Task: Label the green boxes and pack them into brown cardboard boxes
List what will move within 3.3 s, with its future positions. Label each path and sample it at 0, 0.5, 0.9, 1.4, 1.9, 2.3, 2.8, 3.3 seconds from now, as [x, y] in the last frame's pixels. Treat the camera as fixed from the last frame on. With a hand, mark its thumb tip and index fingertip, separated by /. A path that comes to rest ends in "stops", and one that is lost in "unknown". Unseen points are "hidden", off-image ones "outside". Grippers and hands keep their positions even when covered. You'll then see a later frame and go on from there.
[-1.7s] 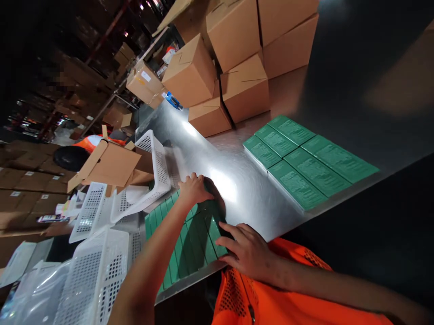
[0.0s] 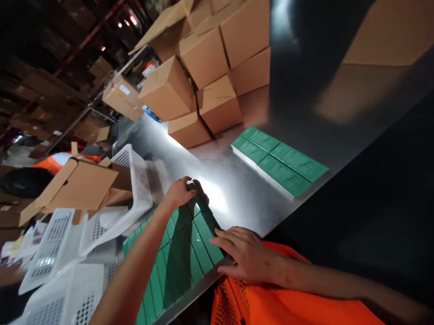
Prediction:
pair of green boxes: [263, 158] [267, 158] [211, 206] [203, 210] [205, 210] [207, 209] stops
pair of green boxes: [275, 147] [275, 147] [275, 147] [275, 147] [275, 147] [260, 171] [219, 200] [217, 198]
right hand: [221, 267]/[213, 241] [320, 195]/[285, 189] [240, 237]/[225, 222] [227, 250]/[219, 232] [294, 209]/[279, 194] [295, 203]/[283, 187] [237, 245]/[230, 215] [239, 240]/[228, 214]

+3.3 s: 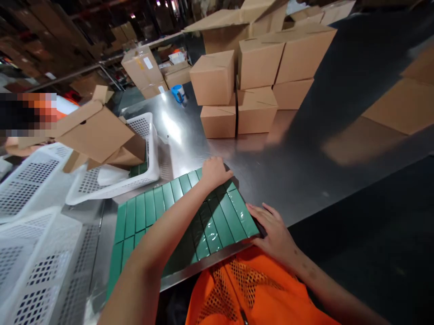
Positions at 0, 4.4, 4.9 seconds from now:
pair of green boxes: [232, 190] [290, 163] [290, 163]

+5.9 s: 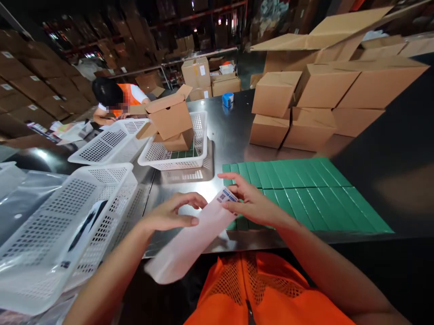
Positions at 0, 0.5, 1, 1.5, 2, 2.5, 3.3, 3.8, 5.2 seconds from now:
nearly empty white label sheet: [193, 237] [223, 218] [225, 226] [212, 223] [207, 225] [195, 215] [200, 220] [199, 224] [183, 226]
small QR code label: hidden hidden hidden hidden [220, 199] [228, 201] stops
small QR code label: hidden hidden hidden hidden hidden hidden [208, 195] [229, 172] [222, 171]
left hand: [200, 221]/[208, 209] [216, 201]/[210, 199] [215, 199]/[212, 199] [208, 198]/[206, 198] [208, 195]/[198, 200] [196, 187]/[186, 192] [204, 192]/[196, 196] [205, 191]/[197, 195] [204, 188]/[206, 196]
right hand: [222, 205]/[216, 179] [225, 199]/[234, 183] [228, 196]/[233, 188] [221, 193]/[223, 197] [220, 197]/[223, 198] [226, 198]/[233, 183] [211, 195]/[213, 195] [225, 171]/[233, 160] [236, 198]/[244, 187]

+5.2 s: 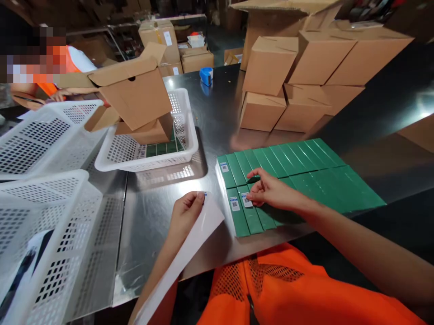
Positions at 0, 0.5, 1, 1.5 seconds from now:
nearly empty white label sheet: [186, 253] [190, 259] [192, 268] [199, 225]
left hand: [205, 193]/[207, 201] [203, 193]/[205, 201] [198, 191]/[200, 198] [194, 190]/[193, 204]
right hand: [244, 198]/[249, 181] [245, 198]/[249, 182] [199, 201]/[198, 184] [205, 200]/[195, 199]

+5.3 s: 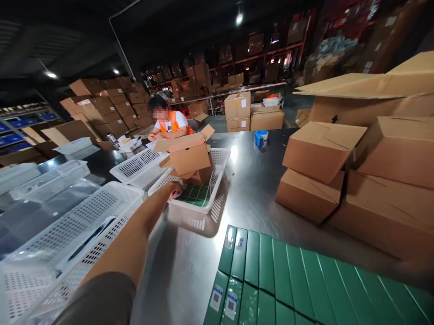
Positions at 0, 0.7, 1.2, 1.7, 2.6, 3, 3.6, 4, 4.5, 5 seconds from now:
full sheet of QR labels: hidden [141, 170] outside outside outside outside outside outside stops
small QR code label: hidden hidden hidden hidden hidden hidden outside outside [250, 317] [244, 311]

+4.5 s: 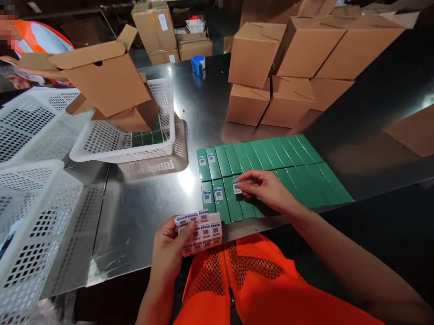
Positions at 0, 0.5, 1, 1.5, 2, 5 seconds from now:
full sheet of QR labels: [201, 232] [199, 232] [199, 230] [200, 230] [201, 230] [233, 240]
small QR code label: hidden hidden hidden hidden [219, 160] [227, 155]
left hand: [195, 221]/[193, 219] [196, 223]/[194, 222] [196, 221]/[196, 222] [196, 219]/[195, 220] [194, 214]/[192, 213] [229, 231]/[224, 229]
right hand: [236, 185]/[236, 178] [230, 187]/[236, 170] [221, 195]/[225, 186] [213, 181]/[214, 175] [218, 161]/[222, 161] unknown

